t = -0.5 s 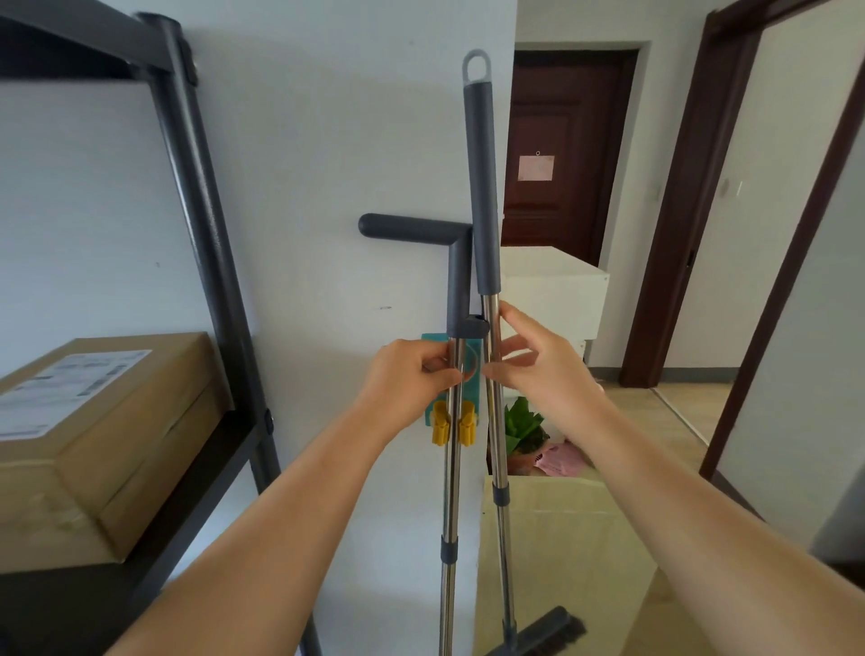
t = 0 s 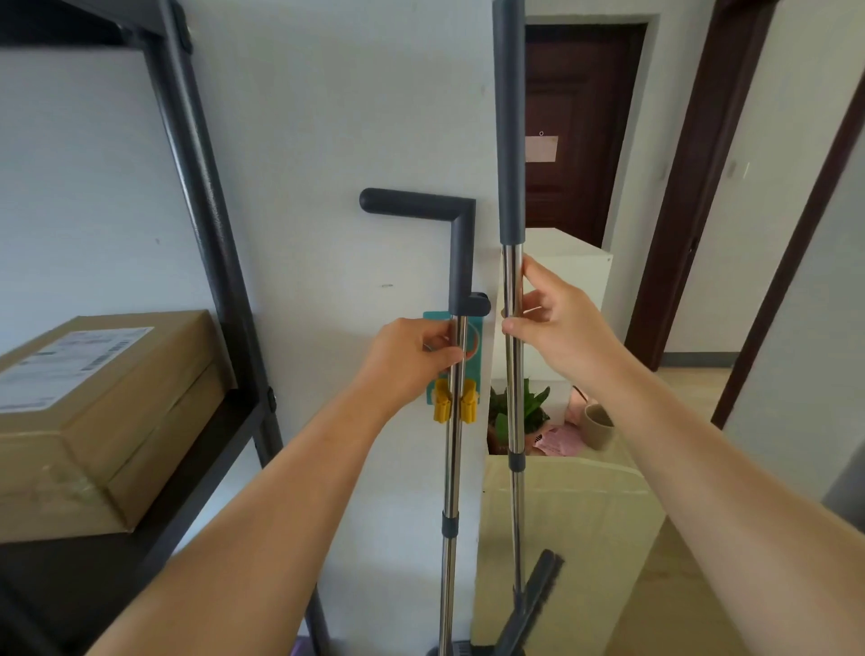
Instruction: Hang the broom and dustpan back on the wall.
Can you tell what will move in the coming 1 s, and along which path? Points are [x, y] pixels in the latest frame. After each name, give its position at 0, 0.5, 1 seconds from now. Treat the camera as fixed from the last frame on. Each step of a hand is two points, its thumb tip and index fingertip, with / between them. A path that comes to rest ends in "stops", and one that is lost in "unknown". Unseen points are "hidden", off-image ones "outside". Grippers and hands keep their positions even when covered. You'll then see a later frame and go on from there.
broom with steel pole and straight gray grip: [515, 345] [500, 362] [492, 363]
right hand: [499, 317]/[501, 251] [488, 330]/[501, 255] [482, 323]/[504, 252]

